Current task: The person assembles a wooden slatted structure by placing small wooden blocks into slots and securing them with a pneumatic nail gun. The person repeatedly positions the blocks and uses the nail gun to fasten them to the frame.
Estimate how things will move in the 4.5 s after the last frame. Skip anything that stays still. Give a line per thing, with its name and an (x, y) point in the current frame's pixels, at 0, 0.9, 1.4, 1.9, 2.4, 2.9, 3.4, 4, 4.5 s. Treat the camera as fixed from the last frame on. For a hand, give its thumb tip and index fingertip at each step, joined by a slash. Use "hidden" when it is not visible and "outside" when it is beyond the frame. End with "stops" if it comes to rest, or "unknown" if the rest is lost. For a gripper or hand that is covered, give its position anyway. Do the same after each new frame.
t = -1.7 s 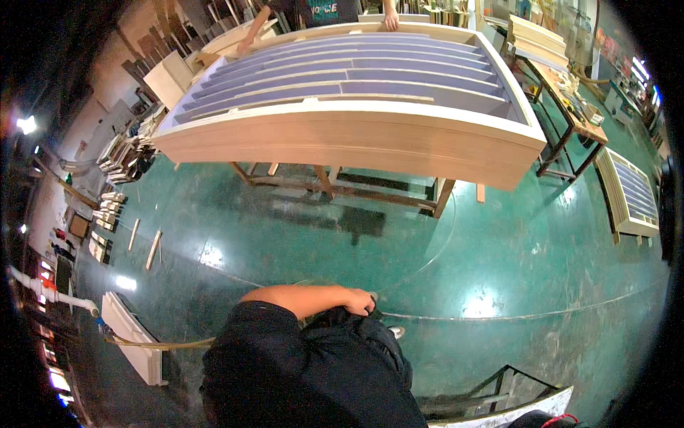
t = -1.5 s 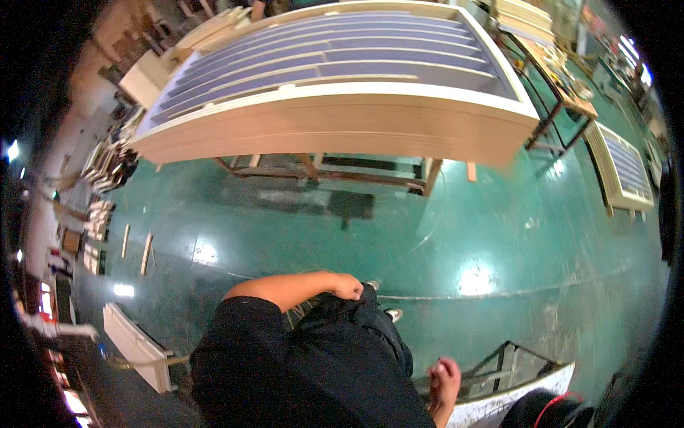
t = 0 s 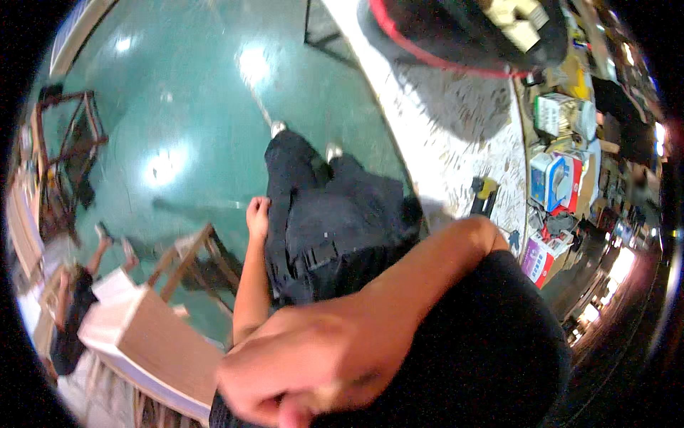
small plywood block: hidden outside outside (270, 259) (278, 301) (291, 356) (306, 403) (235, 401) hidden
small plywood block: hidden hidden hidden hidden hidden hidden (313, 403) outside hidden
left hand: (265, 202)/(267, 205) (262, 141)/(264, 145) (299, 206)/(306, 216) (305, 312)/(304, 310) outside outside (319, 414)/(302, 411) outside outside
right hand: outside/(283, 417) (492, 5)/outside outside (291, 279)/(266, 261) (289, 311)/(272, 305) (273, 323)/(262, 319) (321, 411)/(304, 404) (249, 408)/(235, 402) (250, 422)/(239, 420)

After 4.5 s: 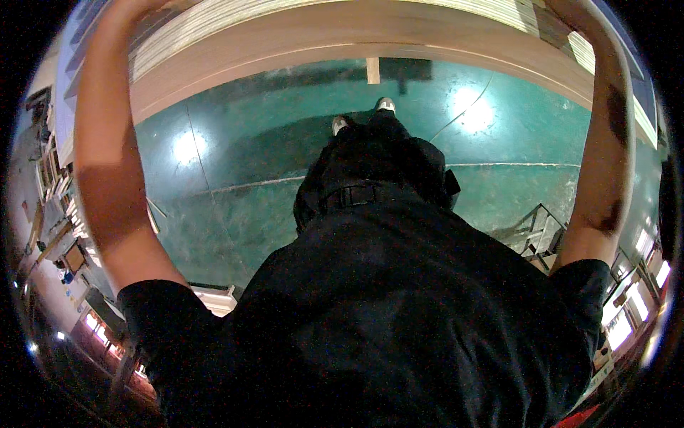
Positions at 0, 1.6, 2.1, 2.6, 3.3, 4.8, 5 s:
small plywood block: hidden hidden hidden hidden outside (533, 14) (534, 14)
yellow pneumatic nail gun: (501, 303) (501, 303) (501, 303) (503, 306) (512, 301) (600, 48) (598, 46)
right hand: outside (551, 83)/(559, 75) (506, 227)/(504, 227) (499, 291)/(499, 295) (519, 293)/(517, 291) (606, 97)/(591, 50) (604, 93)/(591, 45)

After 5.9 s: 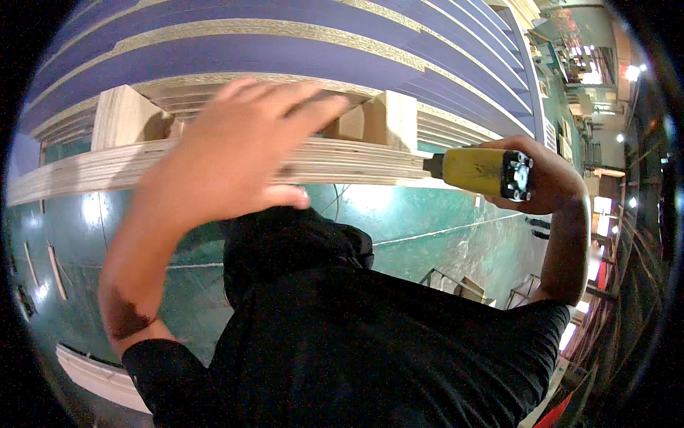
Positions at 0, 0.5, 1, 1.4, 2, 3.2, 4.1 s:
small plywood block: (126, 118) (126, 118) (123, 99) (121, 100) (122, 110) hidden hidden
yellow pneumatic nail gun: (481, 172) (90, 162) (44, 153) (55, 151) (60, 193) (309, 352) (352, 363)
left hand: (286, 197)/(327, 102) (94, 195)/(94, 113) (111, 192)/(122, 111) (109, 190)/(120, 116) (109, 186)/(117, 107) (320, 260)/(319, 255) (374, 243)/(370, 240)
right hand: (496, 200)/(488, 150) (195, 204)/(192, 119) (126, 166)/(133, 109) (146, 169)/(147, 113) (190, 222)/(177, 136) (290, 335)/(289, 336) (325, 340)/(320, 341)

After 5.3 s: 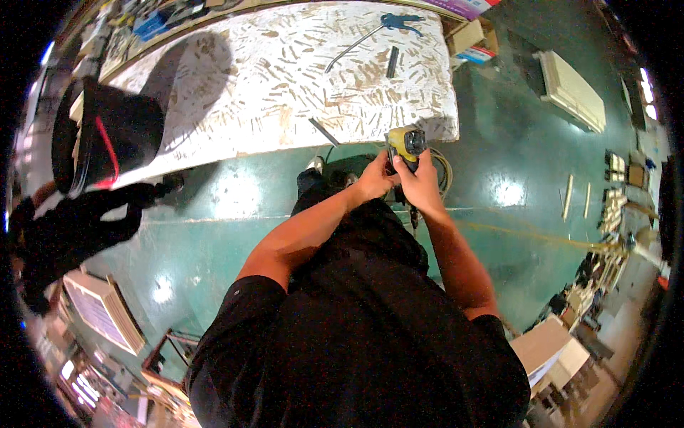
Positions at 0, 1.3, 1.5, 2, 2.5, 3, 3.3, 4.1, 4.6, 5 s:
yellow pneumatic nail gun: (406, 144) (498, 190) (481, 163) (483, 141) (481, 139) (475, 158) (481, 168) (398, 343) (333, 347) (356, 409)
gray strip of nails: (324, 132) (336, 100) (406, 112) (489, 129) hidden hidden hidden hidden hidden hidden
left hand: (405, 175)/(400, 156) (328, 114)/(329, 109) (397, 113)/(400, 114) (470, 142)/(470, 127) (491, 154)/(492, 131) (472, 213)/(470, 182) (473, 232)/(479, 178) (407, 255)/(410, 251) (395, 323)/(399, 319) (439, 388)/(444, 394)
right hand: (397, 158)/(411, 146) (511, 186)/(498, 174) (499, 167)/(482, 161) (500, 145)/(471, 151) (496, 143)/(480, 134) (476, 153)/(463, 138) (492, 181)/(478, 166) (388, 335)/(399, 340) (329, 343)/(328, 345) (355, 405)/(357, 405)

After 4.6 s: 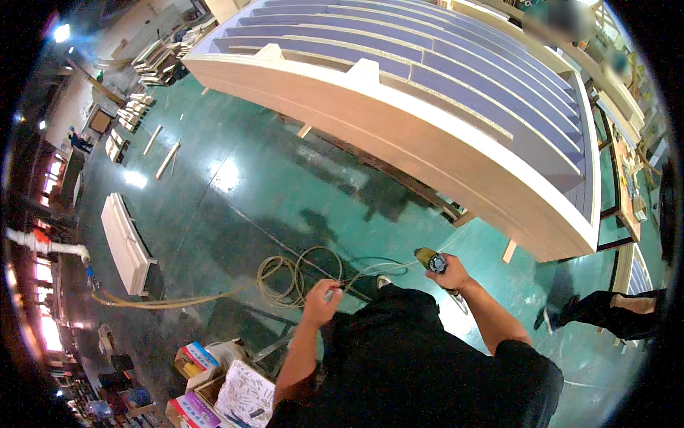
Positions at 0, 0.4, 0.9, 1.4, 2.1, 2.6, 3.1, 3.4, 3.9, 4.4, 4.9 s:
yellow pneumatic nail gun: (431, 260) (433, 165) (363, 56) (352, 49) (326, 62) (238, 35) (230, 34) (231, 34) (232, 34) (238, 35) (238, 34)
left hand: (340, 291)/(337, 284) (322, 168)/(320, 145) (333, 100)/(361, 71) (336, 96)/(358, 73) (312, 91)/(330, 63) (246, 76)/(264, 49) (252, 77)/(267, 55) stops
right hand: (429, 274)/(435, 262) (446, 222)/(447, 203) (397, 117)/(414, 92) (392, 94)/(397, 72) (365, 102)/(375, 101) (263, 62)/(272, 45) (254, 56)/(269, 49) (255, 56)/(271, 50) (255, 56)/(271, 50) (261, 60)/(278, 51) (259, 59)/(278, 52)

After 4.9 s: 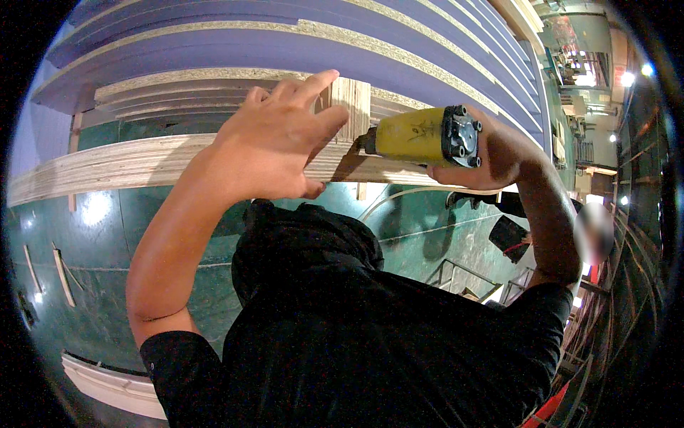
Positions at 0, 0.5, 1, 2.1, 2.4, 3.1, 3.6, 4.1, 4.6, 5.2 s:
yellow pneumatic nail gun: (423, 136) (474, 207) (414, 272) (395, 377) (397, 377) hidden hidden hidden hidden hidden
left hand: (306, 181)/(338, 115) (302, 180)/(345, 113) (303, 150)/(331, 113) (309, 236)/(282, 225) (301, 234)/(277, 225) (346, 200)/(331, 161) (308, 169)/(290, 124) (305, 183)/(295, 132) (298, 185)/(289, 133) (302, 185)/(294, 135)
right hand: (435, 183)/(425, 133) (457, 239)/(435, 193) (380, 276)/(387, 263) (385, 358)/(390, 362) (370, 299)/(373, 297) (466, 172)/(476, 162) (440, 155)/(442, 156) stops

